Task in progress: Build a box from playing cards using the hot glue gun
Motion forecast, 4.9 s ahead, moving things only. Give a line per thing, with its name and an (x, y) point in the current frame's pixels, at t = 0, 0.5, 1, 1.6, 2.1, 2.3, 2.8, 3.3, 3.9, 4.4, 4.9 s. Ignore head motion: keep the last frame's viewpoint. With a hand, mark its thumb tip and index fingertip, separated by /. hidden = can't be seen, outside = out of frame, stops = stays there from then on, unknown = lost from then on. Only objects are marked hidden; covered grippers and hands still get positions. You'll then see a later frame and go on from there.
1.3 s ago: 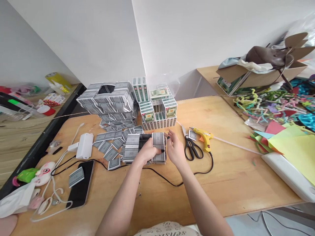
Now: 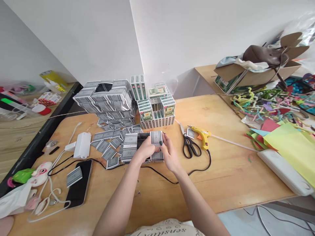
left hand: (159, 149)/(160, 140) (159, 147)/(160, 140) (158, 149)/(159, 140) (162, 148)/(159, 139) (160, 141)/(158, 140) stops
right hand: (161, 144)/(163, 133) (157, 147)/(162, 134) (153, 151)/(161, 134) (167, 145)/(164, 135) (169, 147)/(164, 135) (167, 149)/(165, 136) (160, 151)/(163, 135) (158, 152)/(162, 134) (170, 150)/(177, 136) (162, 159)/(173, 142) (163, 163)/(172, 146)

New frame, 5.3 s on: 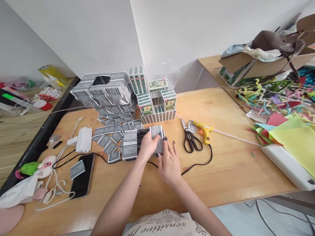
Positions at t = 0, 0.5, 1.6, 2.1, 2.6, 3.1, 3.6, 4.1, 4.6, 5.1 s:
right hand: (158, 156)/(164, 140) (167, 154)/(167, 139) (171, 167)/(170, 141) (171, 163)/(165, 141) (162, 171)/(166, 147) (191, 144)/(172, 136) (193, 139)/(166, 134) (177, 147)/(168, 139) (165, 151)/(165, 142) (165, 149)/(164, 142)

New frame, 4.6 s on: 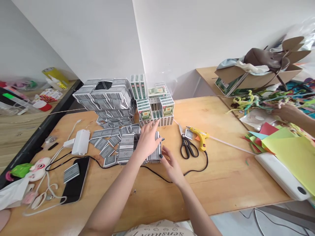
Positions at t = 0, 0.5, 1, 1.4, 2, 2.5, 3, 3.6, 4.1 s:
open box made of playing cards: (139, 148) (138, 150) (138, 150) (157, 152) (159, 153) (148, 151) (153, 151) (153, 149) (152, 147)
left hand: (160, 137)/(161, 125) (159, 139)/(160, 137) (154, 140)/(148, 143) (154, 138)/(157, 138) (155, 138)/(161, 139) (160, 138)/(162, 135) (139, 148)/(142, 143) (136, 142)/(132, 132) (122, 148)/(125, 143)
right hand: (162, 157)/(161, 148) (162, 154)/(161, 147) (161, 154)/(160, 149) (172, 152)/(170, 141) (174, 151)/(170, 140) (170, 152)/(173, 138) (169, 152)/(177, 137) (169, 147)/(176, 135) (169, 147)/(173, 136)

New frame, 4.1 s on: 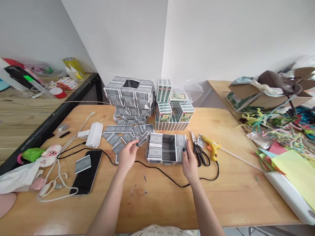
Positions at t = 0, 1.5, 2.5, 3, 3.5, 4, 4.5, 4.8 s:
open box made of playing cards: (167, 149) (166, 151) (167, 151) (168, 149) (173, 142) stops
black-handled scissors: (198, 150) (198, 150) (198, 150) (198, 150) (197, 150) (195, 156) (193, 163) (192, 161)
single playing card: hidden (140, 136) (140, 131) (146, 155) (140, 148) (138, 159) (143, 157) (142, 151)
left hand: (138, 146)/(140, 141) (139, 138)/(142, 131) (137, 131)/(136, 131) (143, 150)/(143, 148) (136, 146)/(135, 147) (136, 161)/(132, 155) (140, 156)/(138, 154) (142, 146)/(140, 140)
right hand: (185, 151)/(188, 141) (188, 155)/(187, 147) (199, 157)/(196, 152) (180, 148)/(184, 141) (200, 157)/(202, 154) unknown

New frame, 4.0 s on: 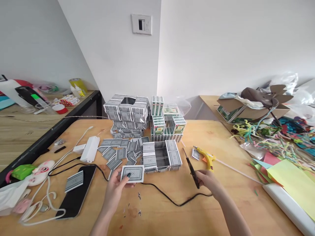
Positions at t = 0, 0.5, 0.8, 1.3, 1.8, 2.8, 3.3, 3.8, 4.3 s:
black-handled scissors: (191, 169) (189, 176) (188, 174) (190, 175) (190, 175) (189, 174) (189, 174) (189, 175) (193, 162)
single playing card: (132, 174) (137, 171) (137, 165) hidden hidden hidden hidden (135, 156) (142, 159)
left hand: (130, 175)/(127, 169) (134, 169)/(133, 168) (137, 159)/(135, 153) (161, 145)/(165, 141) (170, 144)/(172, 139) (168, 140)/(170, 140) (165, 140)/(170, 137) (139, 159)/(137, 153) (145, 162)/(147, 155)

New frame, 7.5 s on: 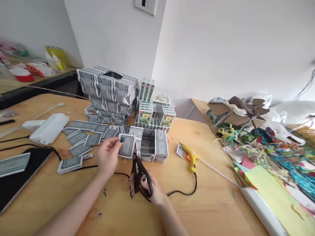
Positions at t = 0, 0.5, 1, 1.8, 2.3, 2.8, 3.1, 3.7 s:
black-handled scissors: (139, 170) (133, 175) (136, 172) (136, 174) (131, 177) (130, 180) (129, 182) (128, 182)
single playing card: (126, 146) (117, 147) (120, 148) (120, 144) (122, 144) (126, 145) stops
left hand: (121, 141)/(118, 139) (110, 144)/(110, 140) (113, 144)/(110, 152) (111, 141)/(112, 149) (117, 146)/(110, 157) (121, 146)/(115, 156) stops
right hand: (142, 179)/(129, 182) (138, 185)/(123, 192) (139, 180)/(123, 187) (140, 186)/(122, 193) (137, 186)/(119, 187) (135, 189)/(117, 190) (134, 190)/(117, 189) (130, 191)/(119, 190)

